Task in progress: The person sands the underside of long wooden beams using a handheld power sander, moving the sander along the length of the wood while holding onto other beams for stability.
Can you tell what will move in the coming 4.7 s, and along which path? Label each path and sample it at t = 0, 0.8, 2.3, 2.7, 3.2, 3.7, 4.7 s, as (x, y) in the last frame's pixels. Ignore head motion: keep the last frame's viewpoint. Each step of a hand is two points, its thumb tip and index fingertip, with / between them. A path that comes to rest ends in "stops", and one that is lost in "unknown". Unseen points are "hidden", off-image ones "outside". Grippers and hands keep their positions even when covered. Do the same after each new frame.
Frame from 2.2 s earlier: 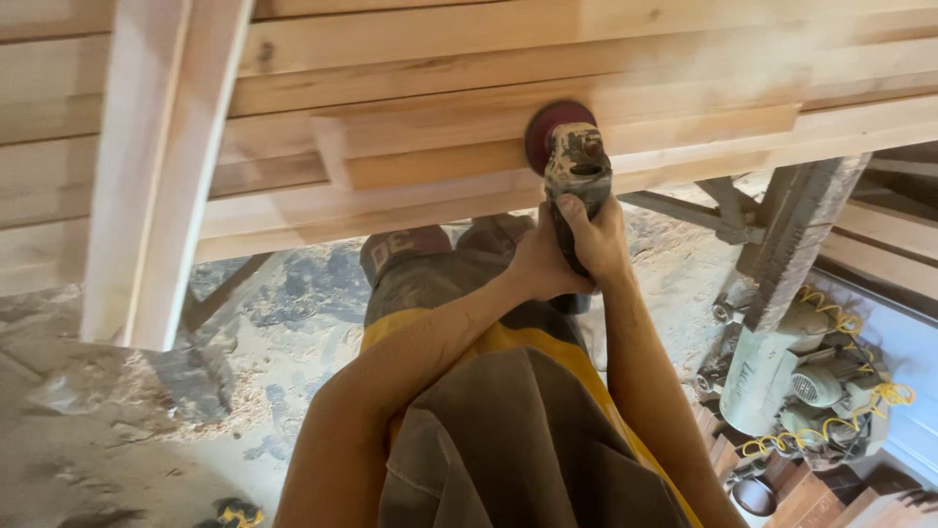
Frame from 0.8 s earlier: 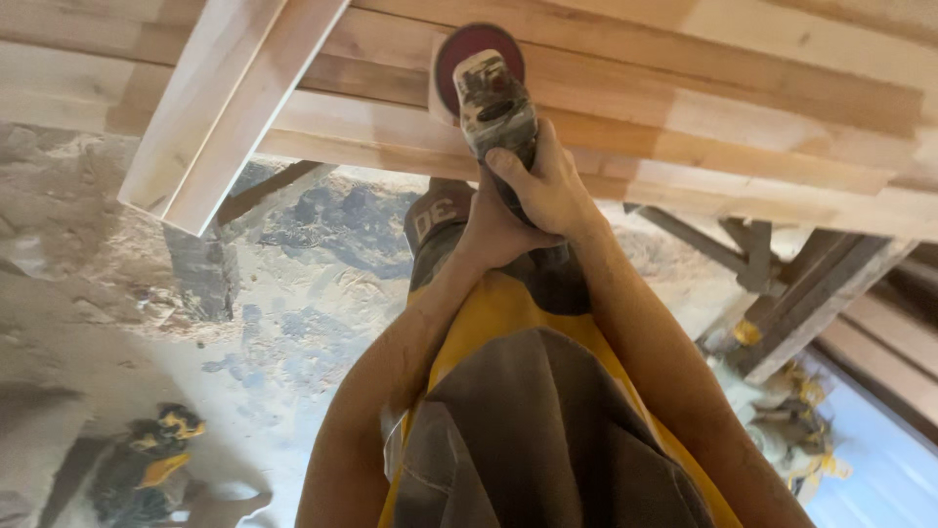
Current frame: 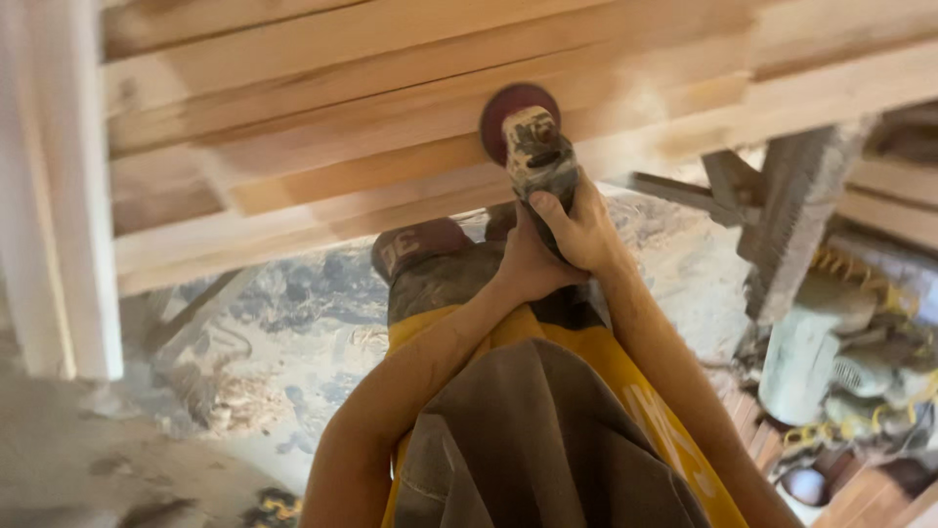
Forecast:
handheld power sander with red disc: (539, 169) (711, 128) (348, 201) (534, 173) (720, 155) (605, 131) (781, 195)
left hand: (592, 269)/(544, 182) (708, 242)/(677, 151) (447, 282)/(398, 217) (591, 279)/(540, 194) (715, 268)/(698, 168) (669, 239)/(643, 176) (652, 203)/(659, 147)
right hand: (537, 191)/(550, 158) (709, 147)/(700, 136) (348, 239)/(375, 196) (532, 200)/(549, 173) (716, 169)/(713, 158) (602, 164)/(620, 146) (805, 197)/(776, 184)

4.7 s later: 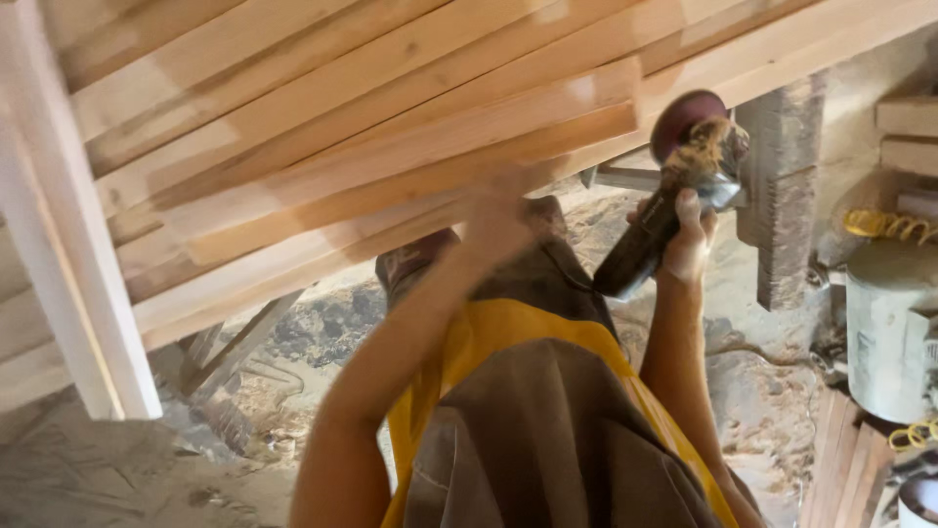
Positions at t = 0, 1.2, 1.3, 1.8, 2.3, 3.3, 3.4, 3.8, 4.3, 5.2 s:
handheld power sander with red disc: (677, 191) (676, 179) (657, 184) (417, 216) (321, 284) (323, 264) (316, 267) (264, 285) (434, 220) (280, 261)
short grooved wooden beam: (410, 161) (422, 127) (422, 142) (414, 125) stops
left hand: (546, 218)/(541, 166) (435, 157)/(373, 116) (470, 198)/(413, 152) (470, 302)/(383, 235) (386, 352)/(315, 303) (379, 333)/(332, 278) (374, 337)/(326, 282) (344, 333)/(283, 294) (472, 304)/(428, 239) (361, 312)/(298, 266)
right hand: (692, 191)/(678, 179) (690, 193)/(674, 156) (678, 202)/(644, 163) (443, 239)/(417, 213) (329, 300)/(324, 279) (311, 277)/(317, 265) (300, 284)/(305, 267) (259, 306)/(270, 288) (429, 221)/(434, 218) (280, 279)/(293, 262)

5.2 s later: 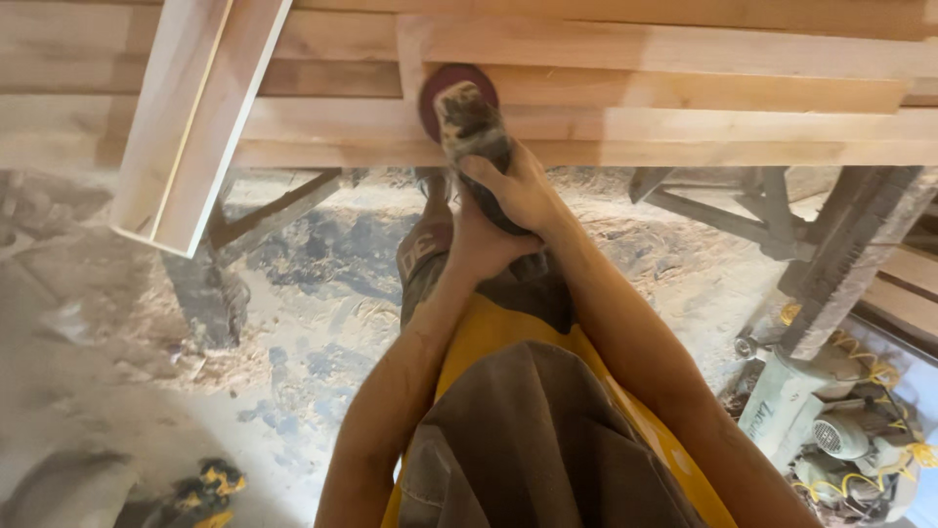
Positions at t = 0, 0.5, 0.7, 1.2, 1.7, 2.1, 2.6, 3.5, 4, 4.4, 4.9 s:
handheld power sander with red disc: (475, 142) (497, 147) (537, 142) (641, 162) (488, 142) (461, 148) (659, 201) (757, 242) (615, 216) (434, 189) (467, 185)
left hand: (545, 240)/(485, 159) (549, 249)/(499, 169) (586, 250)/(533, 166) (649, 262)/(609, 178) (542, 248)/(493, 162) (527, 247)/(476, 170) (633, 294)/(618, 208) (494, 116)/(491, 124) (517, 276)/(506, 255) (496, 285)/(424, 210) (526, 283)/(474, 204)
right hand: (473, 163)/(472, 151) (495, 167)/(493, 152) (533, 162)/(526, 152) (641, 167)/(623, 163) (483, 169)/(486, 150) (459, 172)/(461, 155) (663, 202)/(649, 194) (787, 249)/(740, 236) (619, 226)/(595, 220) (442, 209)/(434, 191) (467, 210)/(468, 190)

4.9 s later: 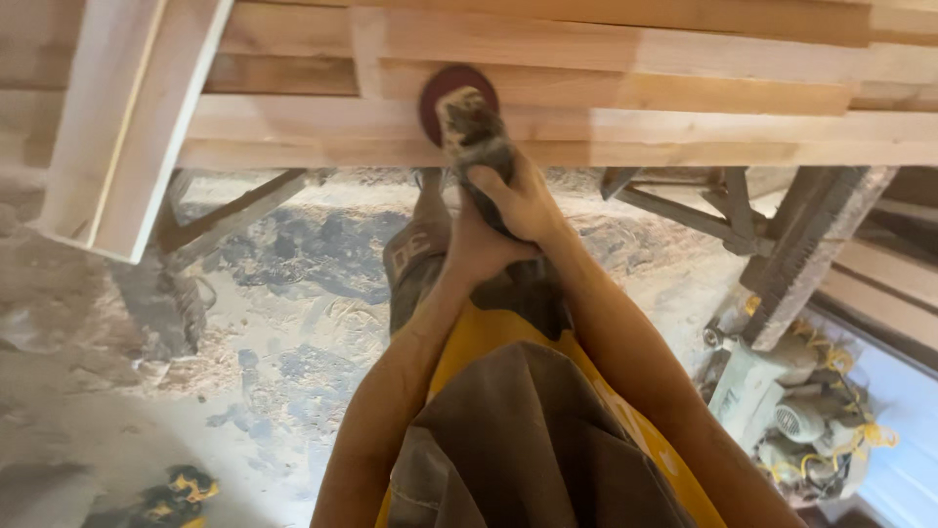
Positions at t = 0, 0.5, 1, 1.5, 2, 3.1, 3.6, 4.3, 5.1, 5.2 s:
handheld power sander with red disc: (476, 147) (669, 187) (680, 184) (645, 172) (727, 188) (724, 190) (746, 199) (778, 205) (795, 223) (800, 220)
left hand: (543, 250)/(484, 168) (690, 288)/(644, 206) (688, 287)/(664, 194) (698, 274)/(659, 196) (754, 288)/(710, 209) (732, 291)/(709, 207) (734, 296)/(737, 204) (765, 300)/(749, 220) (767, 295)/(772, 219) (765, 293)/(771, 218)
right hand: (478, 172)/(477, 154) (670, 205)/(653, 198) (674, 203)/(666, 182) (651, 197)/(645, 181) (735, 205)/(729, 191) (728, 215)/(719, 201) (740, 221)/(731, 208) (776, 225)/(762, 210) (800, 232)/(777, 219) (787, 230)/(774, 218)

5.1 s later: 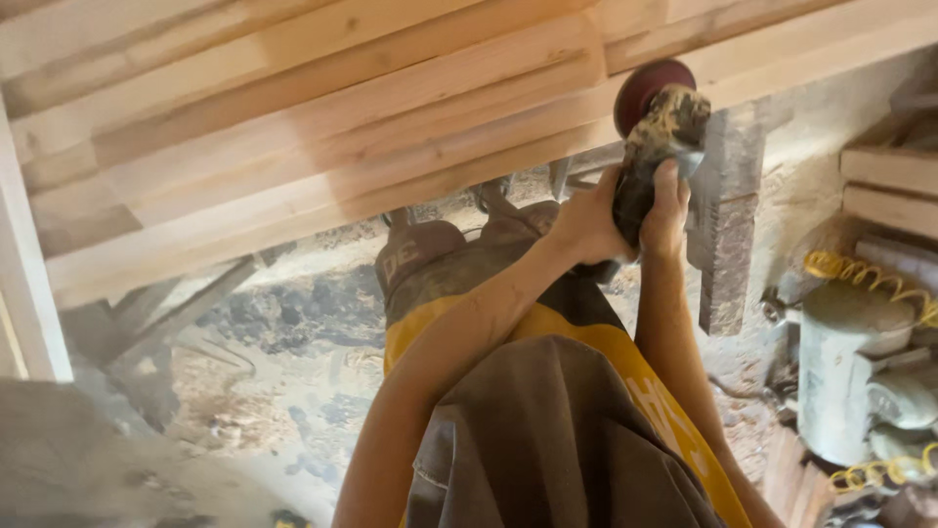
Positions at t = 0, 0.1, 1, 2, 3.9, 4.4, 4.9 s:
handheld power sander with red disc: (654, 158) (647, 157) (646, 205) (659, 184) (607, 183) (604, 177) (613, 251)
short grooved wooden beam: (359, 120) (359, 120) (435, 55) (431, 95) hidden outside (494, 40)
left hand: (635, 255)/(621, 165) (624, 256)/(608, 167) (384, 113)/(377, 16) (343, 143)/(334, 65) unknown
right hand: (666, 166)/(654, 156) (638, 172)/(636, 159) (614, 212)/(621, 202) (644, 179)/(650, 169) (587, 206)/(600, 187) (584, 196)/(596, 171) (573, 254)/(605, 227)

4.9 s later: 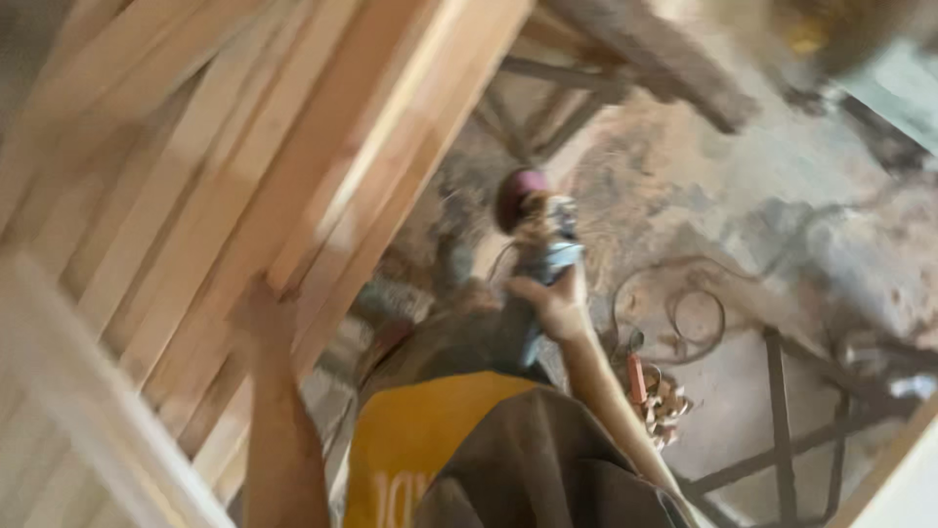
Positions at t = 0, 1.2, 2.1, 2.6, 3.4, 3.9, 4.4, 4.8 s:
handheld power sander with red disc: (542, 252) (301, 345) (290, 339) (387, 192) outside outside (396, 155) (293, 293)
short grooved wooden beam: (366, 161) (332, 203) (342, 183) (349, 179) (405, 163) (410, 196) (371, 183) (302, 198)
left hand: (296, 293)/(257, 278) (315, 312)/(287, 296) (321, 313)/(292, 294) (332, 314)/(299, 291) (303, 339)/(293, 314) (293, 360)/(289, 349) (319, 339)/(292, 321) (292, 330)/(280, 325)
right hand: (510, 283)/(521, 239) (336, 373)/(292, 311) (327, 367)/(283, 309) (401, 228)/(384, 154) (543, 17)/outside outside (418, 194)/(400, 115) (325, 319)/(280, 263)

